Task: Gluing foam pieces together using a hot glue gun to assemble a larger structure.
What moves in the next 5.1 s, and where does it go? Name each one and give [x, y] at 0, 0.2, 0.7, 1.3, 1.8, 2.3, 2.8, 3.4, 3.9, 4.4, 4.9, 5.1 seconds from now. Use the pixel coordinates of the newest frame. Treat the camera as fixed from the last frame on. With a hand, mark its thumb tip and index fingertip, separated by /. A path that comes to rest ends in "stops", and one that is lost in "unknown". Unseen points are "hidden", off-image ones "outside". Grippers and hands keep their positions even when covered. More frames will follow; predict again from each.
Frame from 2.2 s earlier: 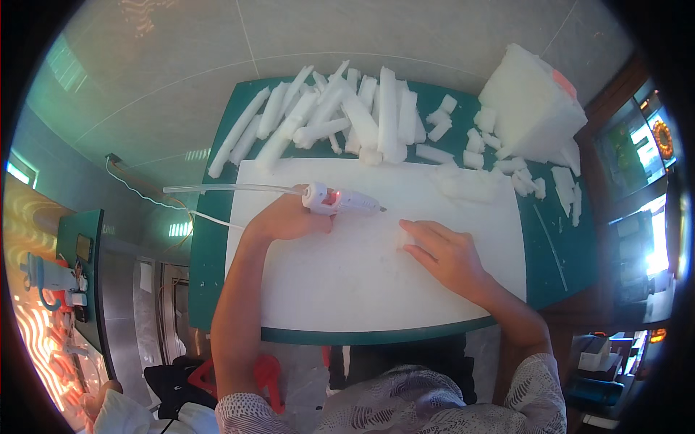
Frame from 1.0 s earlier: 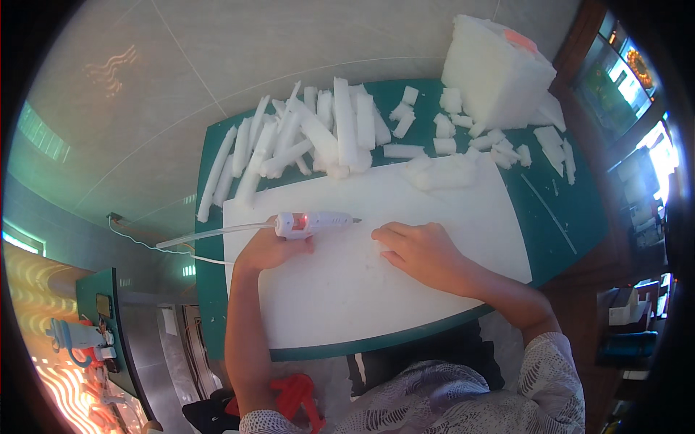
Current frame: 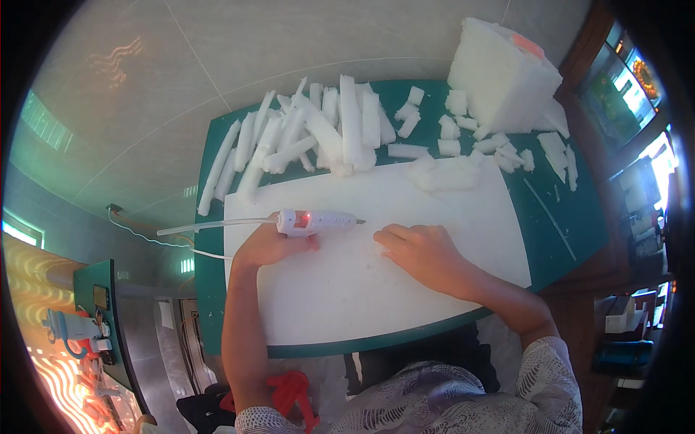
white hot glue gun: [313, 221] [311, 221] [309, 220] [308, 221] [308, 222] [308, 221] [307, 221] [308, 221] [308, 220] [305, 221] [292, 221] [295, 217]
white foam frame assembly: [388, 248] [388, 249] [386, 249] [389, 247] [391, 245] [388, 247] [389, 246] [396, 246] [419, 235] stops
left hand: [311, 247]/[316, 232] [311, 245]/[314, 230] [308, 245]/[314, 232] [305, 245]/[312, 229] [305, 246]/[313, 232] [305, 247]/[312, 230] [304, 246]/[311, 232] [306, 245]/[311, 233] [306, 245]/[310, 235] [302, 247]/[309, 235] [291, 251]/[305, 230] [293, 246]/[307, 223]
right hand: [390, 256]/[383, 241] [392, 256]/[383, 240] [391, 256]/[384, 241] [386, 255]/[379, 235] [389, 256]/[383, 235] [387, 253]/[390, 241] [386, 252]/[381, 230] [389, 260]/[383, 224] [457, 192]/[446, 172] [470, 186]/[465, 159] [460, 239]/[459, 207] [446, 244]/[443, 219]

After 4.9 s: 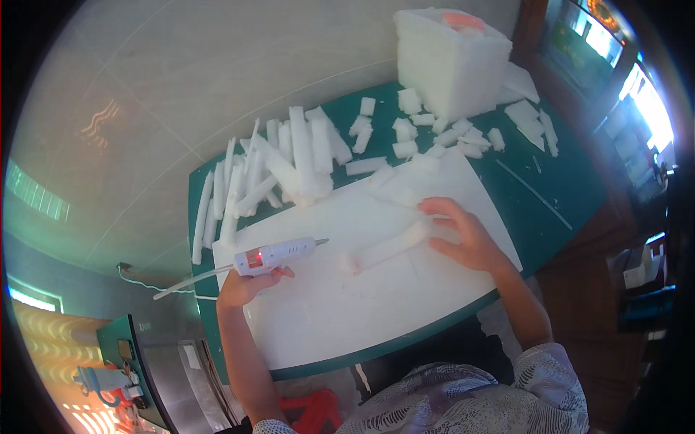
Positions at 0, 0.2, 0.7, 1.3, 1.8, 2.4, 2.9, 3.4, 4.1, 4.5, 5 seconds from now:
white hot glue gun: [271, 256] [271, 254] [331, 258] [354, 254] [355, 254] [355, 254] [352, 250] [352, 253] [263, 265] [277, 268] [278, 269]
white foam frame assembly: [386, 248] [387, 246] [396, 242] [401, 240] [401, 241] [402, 242] [403, 243] [404, 244] [383, 246] stops
left hand: [276, 283]/[285, 262] [273, 280]/[282, 257] [323, 283]/[332, 271] [346, 277]/[342, 270] [348, 274]/[341, 268] [346, 274]/[342, 267] [344, 270]/[338, 264] [343, 273]/[337, 267] [272, 288]/[271, 274] [283, 293]/[280, 283] [283, 295]/[280, 284]
right hand: [432, 242]/[425, 210] [420, 249]/[412, 226] [410, 254]/[407, 231] [408, 257]/[404, 235] [408, 257]/[403, 236] [410, 257]/[404, 236] [409, 257]/[404, 235] [409, 257]/[405, 235] stops

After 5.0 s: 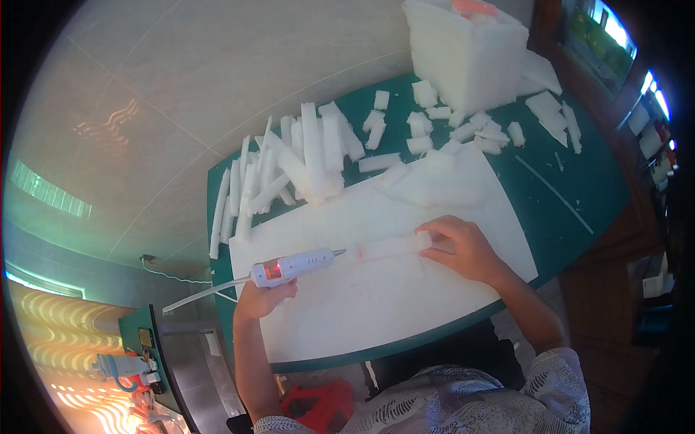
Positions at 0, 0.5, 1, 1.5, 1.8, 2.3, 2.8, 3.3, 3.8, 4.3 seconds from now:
white hot glue gun: [289, 266] [286, 270] [275, 267] stops
flat white foam strip: [444, 195] [444, 195] [444, 195] [444, 195] [444, 195] [444, 195] [444, 195] [436, 191] [388, 242] [382, 245]
left hand: [294, 291]/[292, 280] [294, 293]/[290, 284] [278, 278]/[276, 266] [269, 287]/[262, 267] [266, 288]/[262, 265] [347, 268]/[339, 238] [358, 269]/[353, 246] [368, 270]/[360, 247] stops
right hand: [424, 255]/[422, 235] [424, 255]/[422, 233] [425, 254]/[421, 233] [427, 253]/[422, 232] [427, 253]/[423, 231] [426, 253]/[422, 230] [460, 237]/[450, 210] [469, 201]/[453, 180] [424, 241]/[400, 236] [415, 245]/[392, 240]

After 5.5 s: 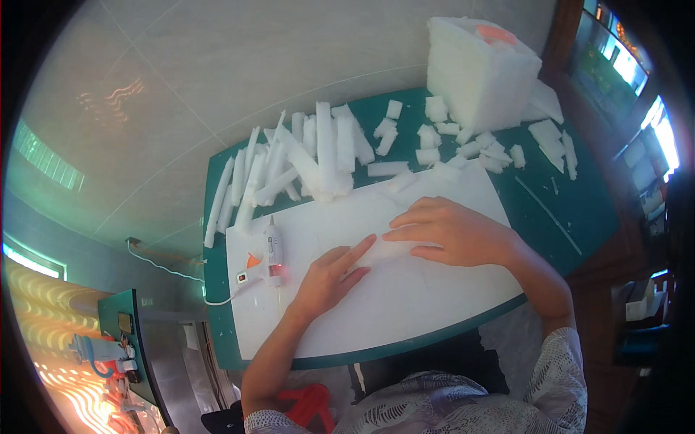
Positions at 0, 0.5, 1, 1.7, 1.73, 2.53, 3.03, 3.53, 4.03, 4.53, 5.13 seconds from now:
right hand: [417, 251]/[391, 237] [434, 247]/[424, 203] [428, 247]/[413, 216] [431, 243]/[420, 224] stops

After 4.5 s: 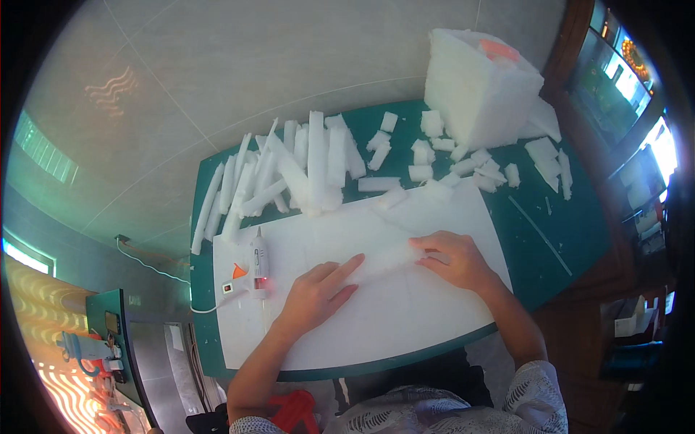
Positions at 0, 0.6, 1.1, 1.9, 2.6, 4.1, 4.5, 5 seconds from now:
white foam frame assembly: [387, 263] [387, 262] [386, 263] [379, 269] [377, 272] [382, 273] [409, 273] [512, 20]
flat white foam strip: [387, 254] [386, 254] [385, 254] [377, 250] [374, 248] [376, 251] [399, 256] hidden
left hand: [351, 291]/[361, 257] [350, 291]/[360, 256] [350, 292]/[359, 257] [354, 310]/[335, 242] [354, 303]/[343, 250] [353, 319]/[339, 254] [339, 288]/[328, 251] [347, 283]/[347, 279]
right hand: [420, 263]/[413, 244] [419, 264]/[413, 244] [418, 265]/[412, 245] [420, 265]/[410, 228] [411, 299]/[407, 226] [416, 300]/[411, 229] [443, 291]/[430, 218] [529, 24]/[556, 16]

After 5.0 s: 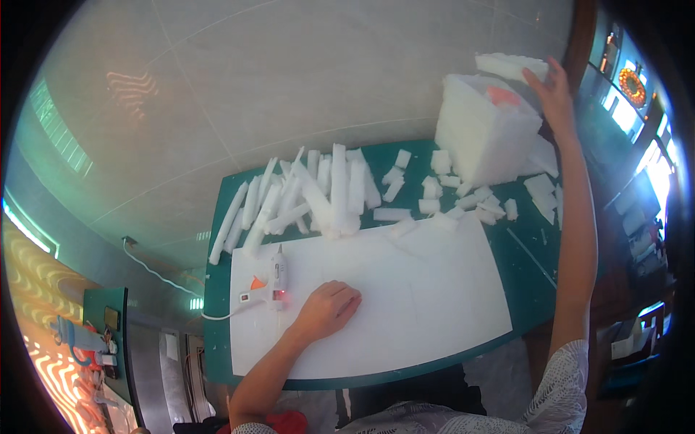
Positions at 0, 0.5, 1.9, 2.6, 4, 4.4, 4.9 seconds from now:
white foam frame assembly: [511, 67] [504, 85] hidden hidden hidden hidden hidden
white foam bar: hidden hidden [367, 275] [369, 285] [364, 294] [366, 291] [366, 278]
left hand: [356, 303]/[356, 299] [361, 305]/[360, 301] [366, 307]/[351, 265] [351, 303]/[346, 279] [352, 233]/[355, 220] [347, 204]/[351, 192] [339, 205]/[335, 191]
right hand: [525, 71]/[550, 60] [502, 75]/[529, 70] [394, 270]/[370, 258] [390, 289]/[385, 268] [396, 288]/[378, 272] [392, 291]/[374, 272] [392, 280]/[379, 246]

